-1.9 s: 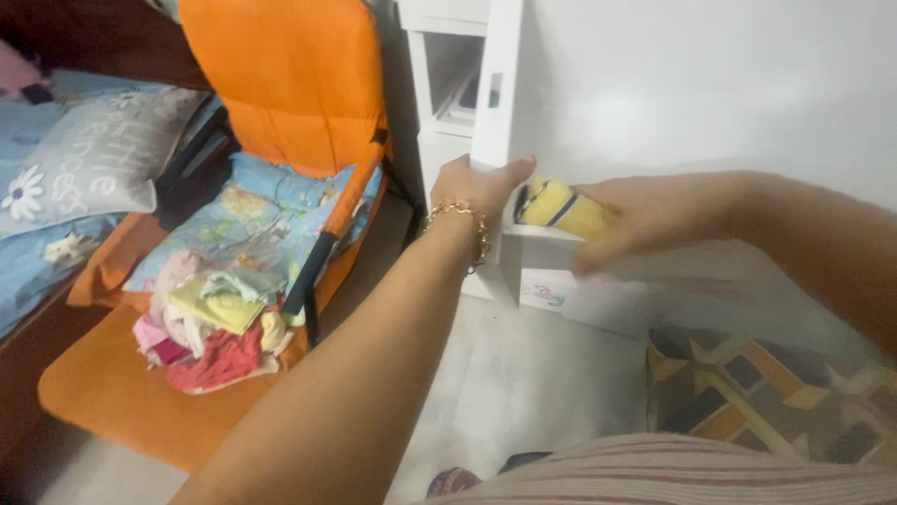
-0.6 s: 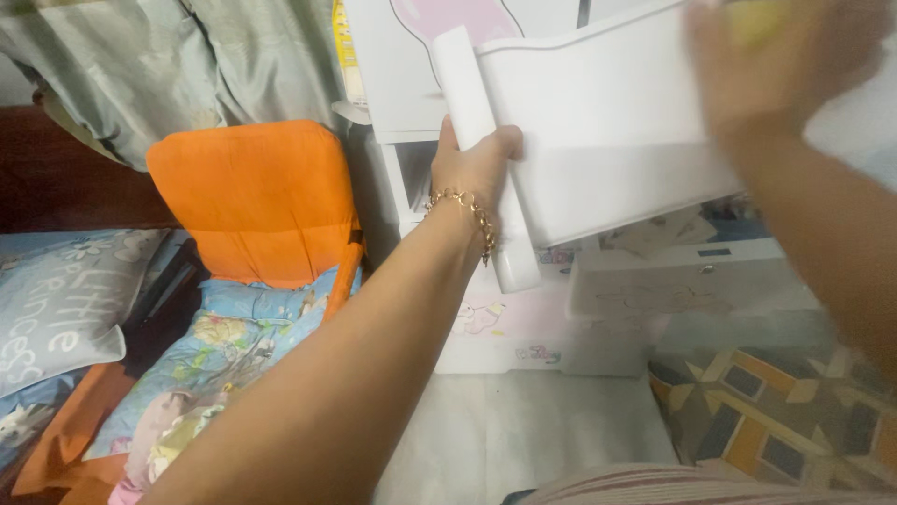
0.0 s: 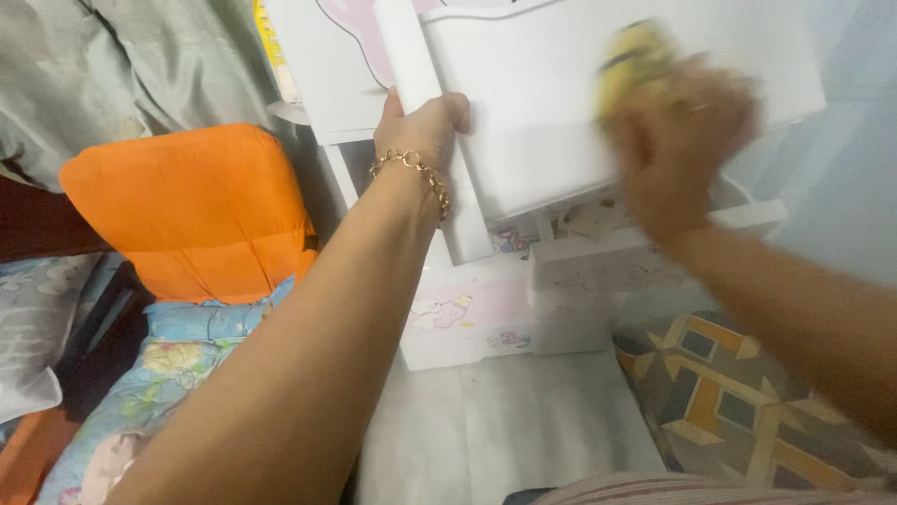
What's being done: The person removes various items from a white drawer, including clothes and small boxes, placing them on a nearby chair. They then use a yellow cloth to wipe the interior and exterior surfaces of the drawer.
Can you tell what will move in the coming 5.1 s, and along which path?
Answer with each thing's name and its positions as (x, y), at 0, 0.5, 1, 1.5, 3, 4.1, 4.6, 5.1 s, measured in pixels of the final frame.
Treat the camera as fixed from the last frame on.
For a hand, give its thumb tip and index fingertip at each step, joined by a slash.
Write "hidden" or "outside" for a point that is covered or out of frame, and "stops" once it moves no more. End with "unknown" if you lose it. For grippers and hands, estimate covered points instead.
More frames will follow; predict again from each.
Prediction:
white plastic drawer: (582, 98) (593, 94) (619, 66) (633, 42) (646, 43) (588, 102) (595, 96) (601, 93)
yellow striped cloth: (635, 73) (667, 49) (500, 146) (567, 75) outside (486, 255) (488, 136) (736, 54)
left hand: (463, 128)/(441, 91) (467, 81)/(424, 65) (435, 48)/(386, 36) (475, 72)/(396, 10) (460, 13)/(403, 3) (373, 87)/(397, 100) (392, 83)/(396, 77) (466, 89)/(407, 39)
right hand: (617, 127)/(616, 123) (642, 94)/(644, 70) (491, 190)/(486, 160) (552, 127)/(560, 101) (483, 58)/(483, 15) (493, 249)/(473, 255) (432, 171)/(423, 141) (719, 59)/(731, 38)

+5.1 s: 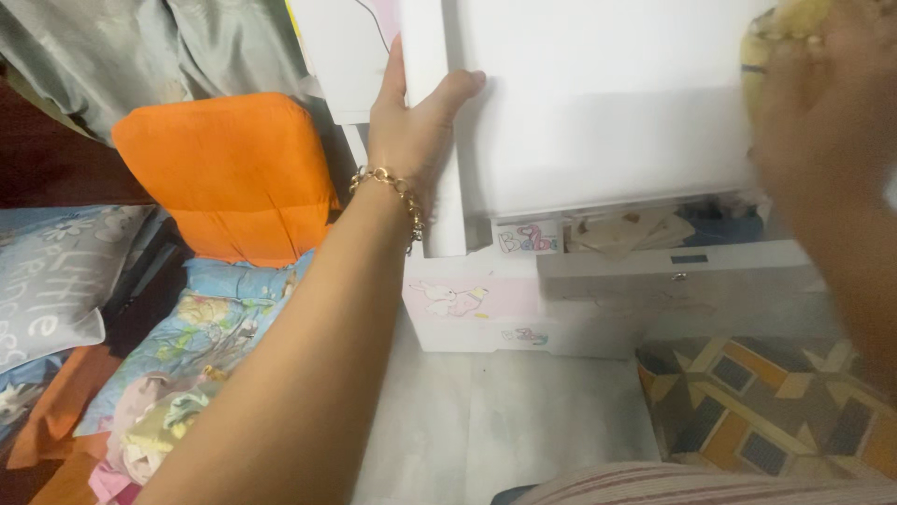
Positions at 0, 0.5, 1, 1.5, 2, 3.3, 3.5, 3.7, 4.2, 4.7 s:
white plastic drawer: (617, 91) (629, 77) (547, 119) (572, 213) (397, 338) (131, 366) (149, 332) (192, 318) (242, 292) (222, 320)
yellow striped cloth: (778, 49) (834, 17) (840, 24) (745, 77) (427, 183) (315, 174) (315, 177) (283, 160) (89, 276) (99, 256)
left hand: (470, 86)/(416, 31) (470, 82)/(411, 24) (736, 18)/outside outside (123, 272)/(193, 275) outside outside outside outside/(16, 379) outside/(27, 384)
right hand: (756, 55)/(775, 29) (797, 38)/outside (803, 68)/(861, 20) (704, 119)/(724, 58) (419, 195)/(411, 172) (292, 132)/(311, 148) (277, 130)/(307, 141) (250, 101)/(274, 121) (38, 349)/(42, 335) (80, 301)/(96, 294)

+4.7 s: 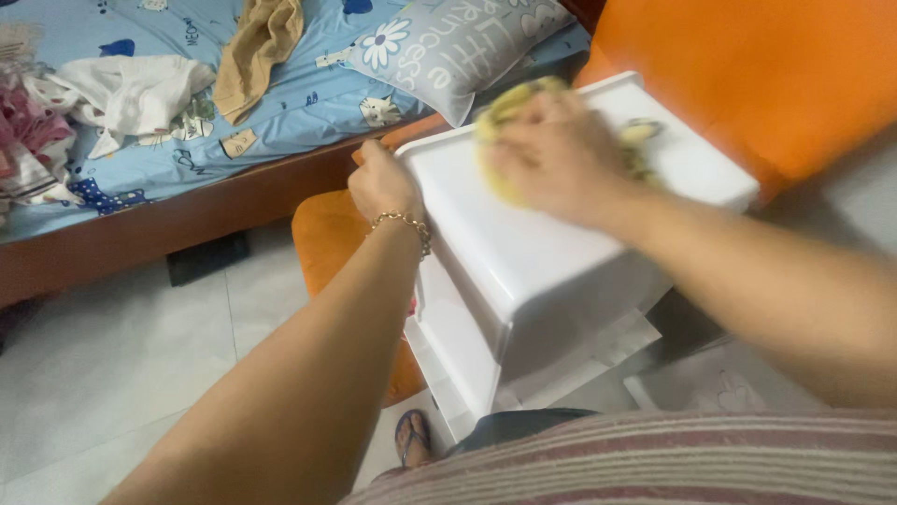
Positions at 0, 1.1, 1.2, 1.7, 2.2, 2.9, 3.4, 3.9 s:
white plastic drawer: (547, 252) (516, 230) (518, 228) (527, 236) (503, 270) (543, 241) (559, 246) (560, 242)
yellow striped cloth: (540, 126) (667, 136) (600, 132) (638, 163) (608, 197) (754, 101) (617, 129) (628, 115)
left hand: (373, 144)/(399, 166) (395, 104)/(395, 140) (392, 108)/(393, 147) (419, 132)/(407, 170) (545, 101)/(501, 136) (414, 60)/(429, 141) (368, 124)/(404, 172) (348, 146)/(389, 176)
right hand: (493, 164)/(501, 154) (656, 127)/(658, 127) (592, 152)/(591, 147) (626, 105)/(624, 114) (648, 124)/(629, 137) (835, 20)/(792, 21) (595, 141)/(594, 117) (611, 138)/(619, 121)

